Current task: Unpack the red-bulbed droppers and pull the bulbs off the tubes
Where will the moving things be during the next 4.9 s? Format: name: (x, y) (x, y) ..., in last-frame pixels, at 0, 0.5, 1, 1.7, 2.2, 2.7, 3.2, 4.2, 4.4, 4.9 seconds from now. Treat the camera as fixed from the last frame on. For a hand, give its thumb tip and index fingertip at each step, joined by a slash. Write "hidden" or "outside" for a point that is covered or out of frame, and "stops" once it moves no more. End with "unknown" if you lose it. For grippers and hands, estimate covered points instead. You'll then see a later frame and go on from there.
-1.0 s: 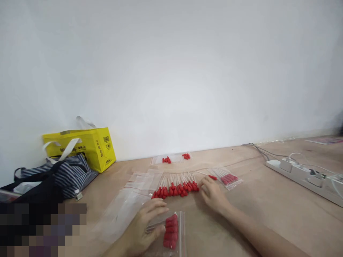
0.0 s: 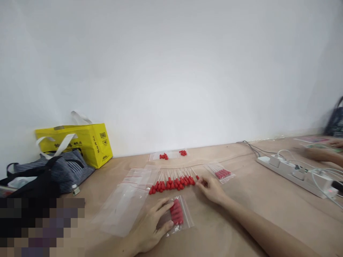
clear zip bag: (173, 216) (177, 213) (178, 213) (178, 214) (178, 215) (180, 216) (181, 212) (178, 214) stops
bunch of red-bulbed droppers: hidden hidden hidden hidden hidden hidden hidden (186, 213) (187, 212) (194, 206)
left hand: (172, 223)/(176, 204) (179, 221)/(182, 201) (178, 220)/(181, 203) (186, 201)/(190, 206) (187, 204)/(186, 209) (183, 201)/(188, 209) (176, 226)/(179, 204) stops
right hand: (198, 184)/(198, 188) (190, 202)/(194, 210) (191, 207)/(192, 211) (189, 205)/(191, 211) (190, 204)/(192, 214) (193, 203)/(193, 213) (191, 208)/(191, 210) (192, 226)/(189, 213) (192, 221)/(188, 209) (197, 207)/(198, 199)

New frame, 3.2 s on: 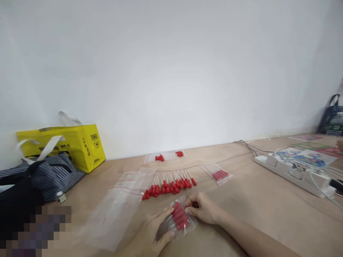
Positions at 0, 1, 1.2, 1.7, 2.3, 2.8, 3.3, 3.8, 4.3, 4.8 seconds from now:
bunch of red-bulbed droppers: hidden (181, 220) (182, 219) (189, 211) (192, 213) (206, 174) (196, 181) stops
bunch of red-bulbed droppers: hidden hidden hidden (174, 214) (174, 214) (174, 214) (174, 214) (174, 214) (174, 213) (179, 220)
left hand: (170, 235)/(174, 210) (171, 234)/(177, 210) (170, 234)/(176, 210) (168, 234)/(175, 211) (169, 233)/(173, 212) (168, 233)/(173, 211) (168, 235)/(173, 212) (168, 234)/(174, 212) (168, 226)/(175, 212) (167, 228)/(173, 214)
right hand: (187, 213)/(187, 216) (187, 234)/(184, 219) (188, 228)/(183, 215) (192, 213)/(194, 204) (193, 216)/(194, 206) (207, 171)/(211, 172) (196, 178)/(198, 180) (197, 181)/(198, 185) (187, 217)/(186, 216) (185, 228)/(186, 216)

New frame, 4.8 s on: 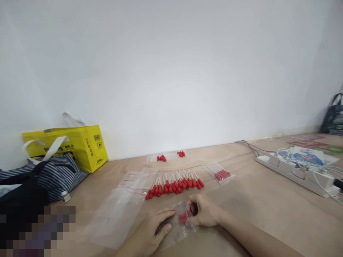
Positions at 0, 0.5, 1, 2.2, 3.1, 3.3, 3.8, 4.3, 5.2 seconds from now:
clear zip bag: (178, 224) (179, 224) (178, 224) (122, 198) (123, 201) (119, 204) (113, 213) stops
clear zip bag: (220, 173) (220, 173) (220, 173) (221, 173) (223, 176) (231, 170) (185, 234) (175, 225) (176, 231)
bunch of red-bulbed droppers: (182, 218) (190, 214) (213, 177) (203, 180) stops
left hand: (171, 227)/(177, 213) (170, 227)/(177, 213) (170, 226)/(176, 215) (112, 197)/(109, 189) (136, 196)/(138, 191) (141, 197)/(142, 192) (155, 211)/(160, 199) (176, 238)/(176, 207) (185, 209)/(188, 215)
right hand: (188, 226)/(189, 215) (195, 224)/(192, 217) (215, 181)/(218, 182) (225, 173)/(234, 172) (234, 174)/(234, 178) (236, 163)/(232, 167) (188, 199)/(192, 204) (188, 218)/(188, 206) (186, 220)/(190, 203)

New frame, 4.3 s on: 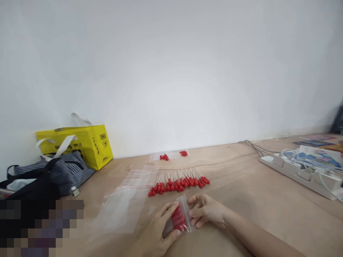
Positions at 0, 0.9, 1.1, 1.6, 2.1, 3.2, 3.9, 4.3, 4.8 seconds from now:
left hand: (177, 233)/(178, 204) (187, 206)/(190, 212) (187, 207)/(187, 213) (184, 207)/(184, 212) (186, 206)/(188, 213) (186, 208)/(187, 214) (186, 207)/(187, 213) (188, 208)/(190, 213) (186, 209)/(187, 213)
right hand: (189, 215)/(189, 203) (187, 217)/(191, 200) (188, 217)/(192, 201) (193, 217)/(191, 201) (193, 219)/(190, 202) (194, 219)/(190, 202) (193, 218)/(189, 203) (192, 219)/(190, 204) (190, 221)/(189, 207)

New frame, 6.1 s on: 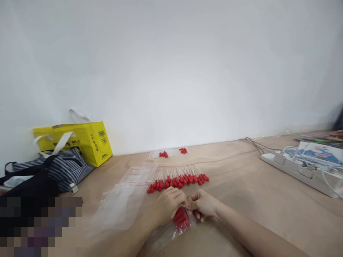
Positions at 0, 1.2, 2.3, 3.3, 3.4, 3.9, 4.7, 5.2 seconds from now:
clear zip bag: (175, 225) (179, 215) (179, 213) (177, 216) (178, 216) (179, 216) (179, 214) (180, 212)
bunch of red-bulbed droppers: hidden (182, 211) (184, 209) (188, 210) (189, 210) (190, 211) (192, 206) (197, 200)
left hand: (182, 202)/(183, 208) (175, 228)/(176, 200) (173, 229)/(177, 203) stops
right hand: (184, 206)/(189, 211) (194, 205)/(192, 202) (190, 213)/(185, 206) (189, 221)/(188, 209) (188, 217)/(189, 208) (198, 231)/(194, 216) (195, 222)/(192, 211) (200, 212)/(197, 206)

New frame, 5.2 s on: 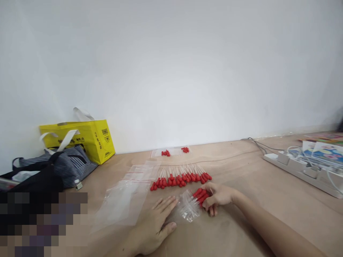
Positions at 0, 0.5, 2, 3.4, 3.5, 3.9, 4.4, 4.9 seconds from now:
clear zip bag: (183, 209) (182, 210) hidden (176, 206) stops
bunch of red-bulbed droppers: (200, 198) hidden (210, 197) (215, 176) (215, 175) (210, 172) stops

